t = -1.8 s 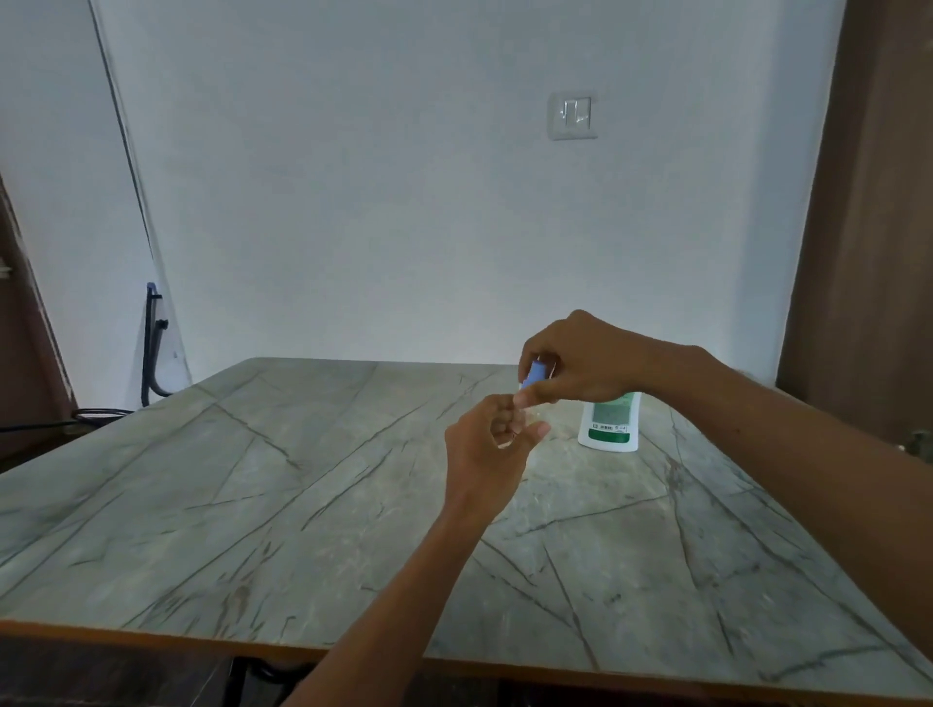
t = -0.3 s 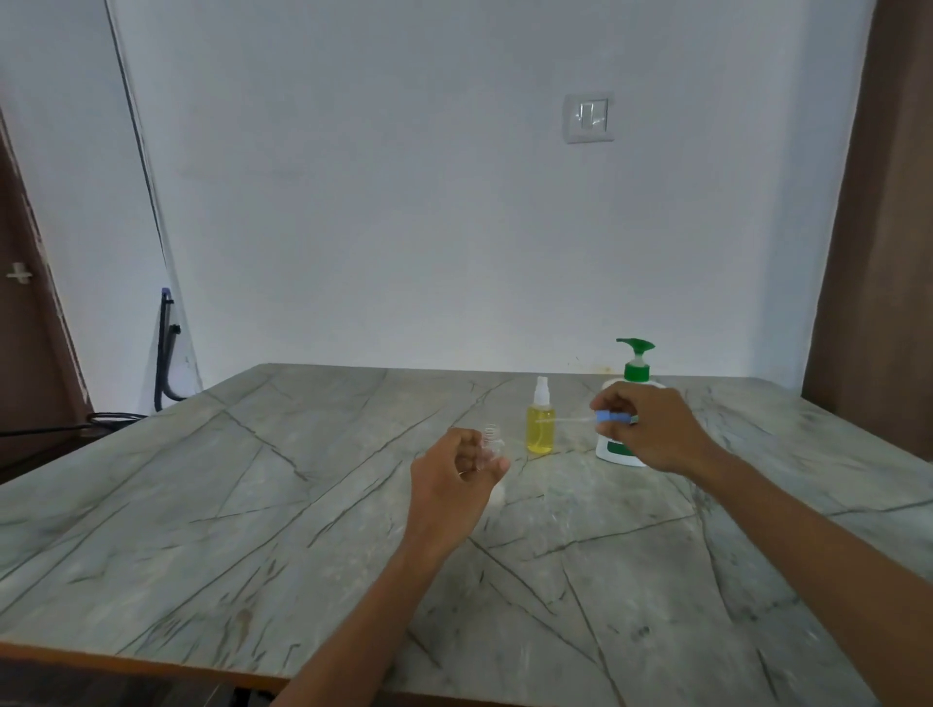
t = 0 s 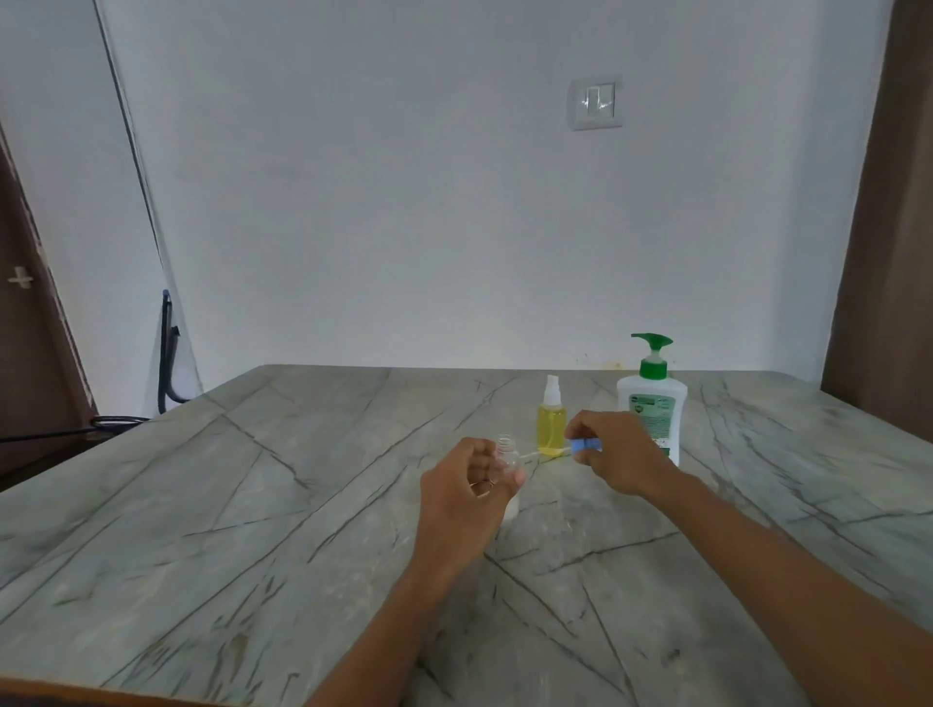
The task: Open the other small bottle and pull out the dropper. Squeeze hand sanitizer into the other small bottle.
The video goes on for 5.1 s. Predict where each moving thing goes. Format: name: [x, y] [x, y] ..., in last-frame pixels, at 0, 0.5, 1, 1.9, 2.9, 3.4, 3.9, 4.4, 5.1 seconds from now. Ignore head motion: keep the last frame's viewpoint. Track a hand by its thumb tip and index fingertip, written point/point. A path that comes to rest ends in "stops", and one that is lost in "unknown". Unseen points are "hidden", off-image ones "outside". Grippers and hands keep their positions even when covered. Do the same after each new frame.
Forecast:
small clear plastic bottle: [506, 472] [516, 473] [511, 471] [556, 482] [558, 494] [561, 495] [560, 495] [532, 444] [524, 447]
white sanitizer bottle with green pump: [652, 413] [652, 413] [652, 413] [652, 413] [652, 413] [652, 413] [643, 413] [675, 440] [658, 479]
left hand: [523, 466]/[500, 446] [534, 468]/[508, 443] [528, 466]/[503, 443] [573, 482]/[546, 452] [582, 490]/[553, 462] [584, 493]/[559, 464] [581, 490]/[557, 462] [548, 439]/[534, 416] [551, 441]/[536, 415]
right hand: [574, 456]/[571, 443] [574, 462]/[570, 439] [576, 463]/[570, 432] [578, 505]/[580, 456] [648, 344]/[653, 334] [658, 339]/[645, 337] [615, 399]/[644, 328] [626, 433]/[626, 340] [598, 472]/[570, 387]

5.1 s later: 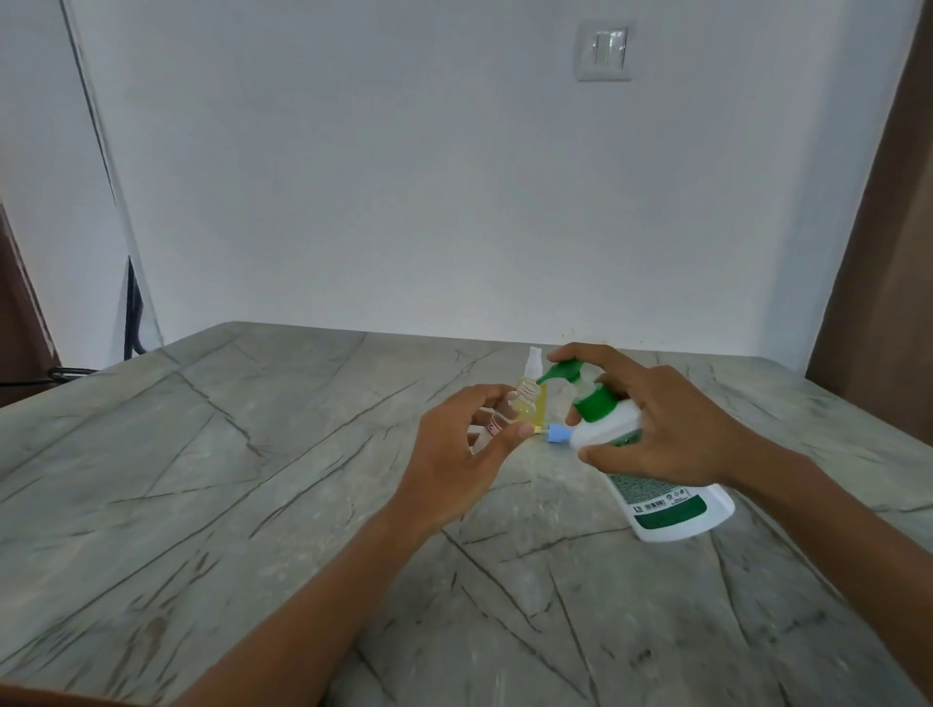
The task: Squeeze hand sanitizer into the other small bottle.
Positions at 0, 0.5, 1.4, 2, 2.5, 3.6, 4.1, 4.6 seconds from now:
small clear plastic bottle: [499, 423] [486, 417] [488, 422] [483, 423] [479, 427] [484, 422] stops
white sanitizer bottle with green pump: [644, 466] [622, 467] [620, 467] stops
right hand: [578, 454]/[553, 359] [541, 438]/[534, 348] [535, 456]/[534, 371] [538, 462]/[533, 376] [527, 465]/[521, 360] [537, 470]/[531, 363] [531, 471]/[527, 355] [543, 466]/[539, 375]

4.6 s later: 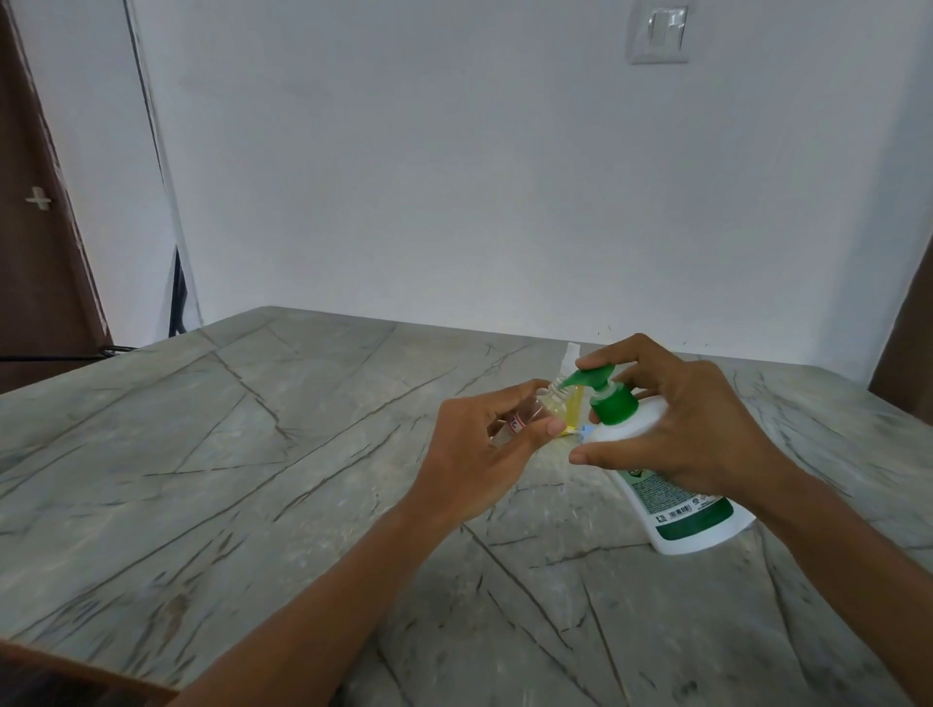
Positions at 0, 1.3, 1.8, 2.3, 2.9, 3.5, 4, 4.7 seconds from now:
right hand: [583, 469]/[583, 369] [572, 457]/[570, 341] [579, 460]/[581, 376] [575, 454]/[571, 353] [575, 457]/[574, 357] [581, 458]/[583, 374] [571, 459]/[571, 354] [570, 459]/[568, 346]

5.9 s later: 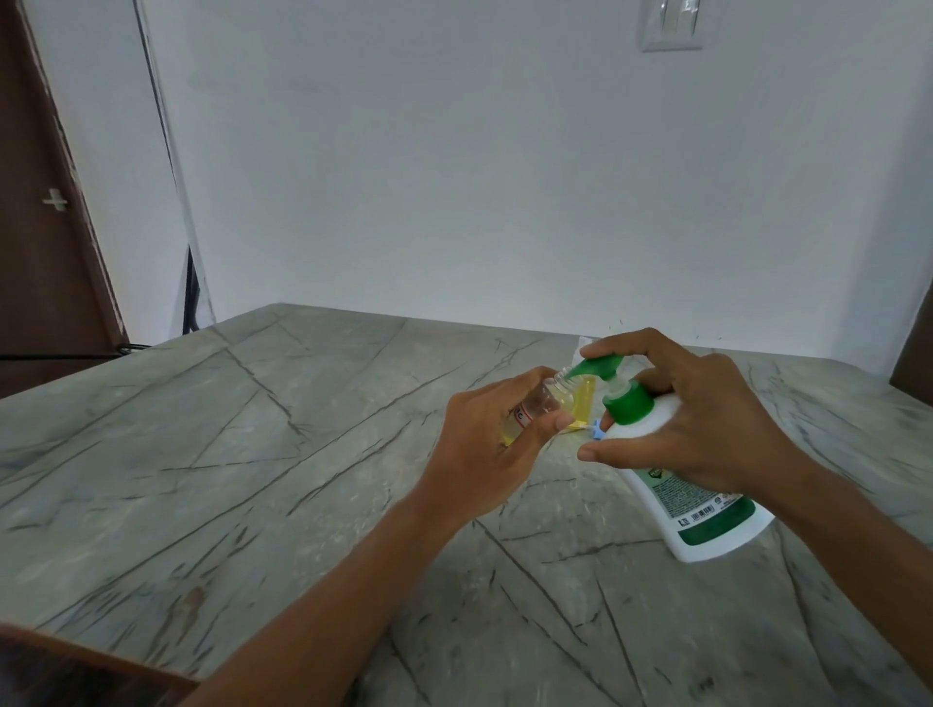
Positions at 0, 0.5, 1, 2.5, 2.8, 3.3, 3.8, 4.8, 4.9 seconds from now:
left hand: [567, 404]/[556, 368] [568, 405]/[558, 370] [569, 405]/[556, 368] [568, 408]/[555, 368] [569, 407]/[554, 367] [569, 408]/[553, 369] [572, 412]/[555, 373] [575, 417]/[558, 377] [577, 421]/[559, 378]

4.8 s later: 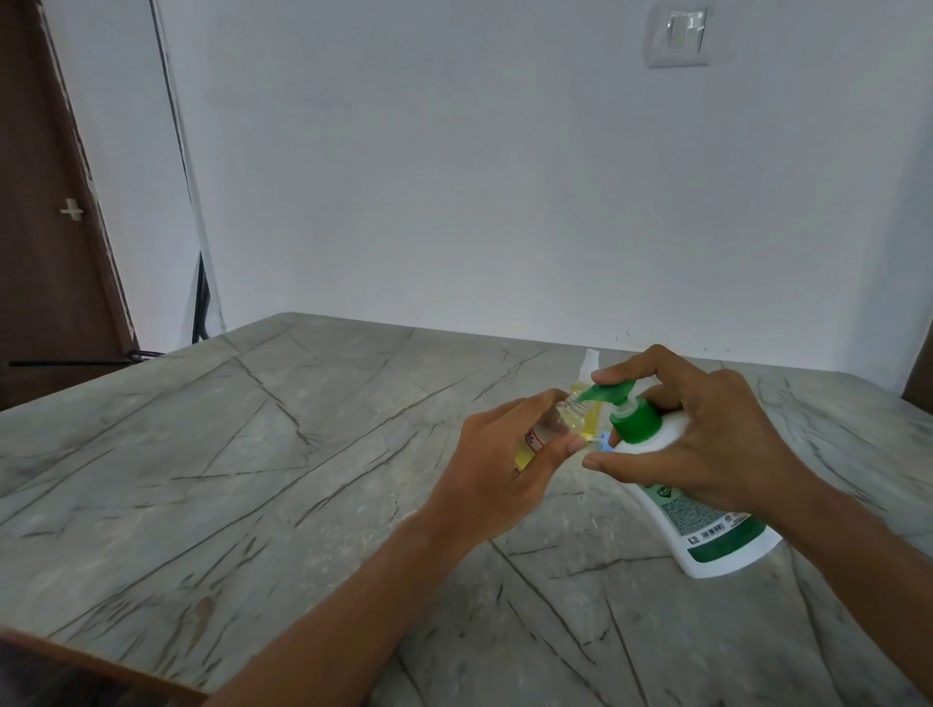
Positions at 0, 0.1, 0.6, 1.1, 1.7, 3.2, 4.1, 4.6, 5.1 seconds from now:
right hand: [594, 472]/[596, 386] [593, 468]/[598, 389] [586, 473]/[590, 364] [594, 468]/[601, 387] [586, 463]/[592, 365] [589, 464]/[580, 361] [584, 488]/[581, 374] [586, 480]/[588, 374] [583, 472]/[578, 370]

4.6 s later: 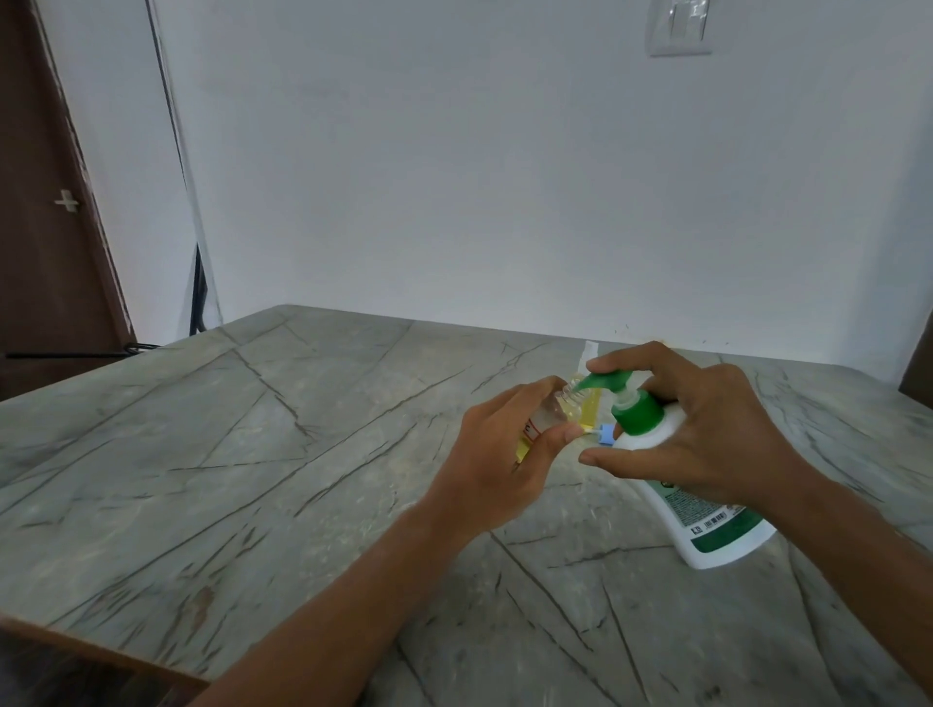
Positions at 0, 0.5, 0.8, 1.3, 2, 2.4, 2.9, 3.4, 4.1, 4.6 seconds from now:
white sanitizer bottle with green pump: [687, 491] [686, 491] [694, 489] [699, 489] stops
left hand: [576, 417]/[559, 374] [577, 418]/[556, 377] [584, 419]/[564, 380] [585, 426]/[565, 386] [586, 429]/[570, 389] [584, 426]/[567, 386] [585, 424]/[567, 383] [582, 425]/[567, 385] [587, 435]/[572, 392] [585, 425]/[568, 386]
right hand: [585, 470]/[588, 364] [582, 462]/[578, 360] [592, 458]/[591, 359] [598, 460]/[596, 368] [600, 468]/[601, 377] [601, 453]/[596, 360] [596, 460]/[597, 372] [596, 457]/[594, 355] [600, 473]/[599, 382] [598, 465]/[591, 365]

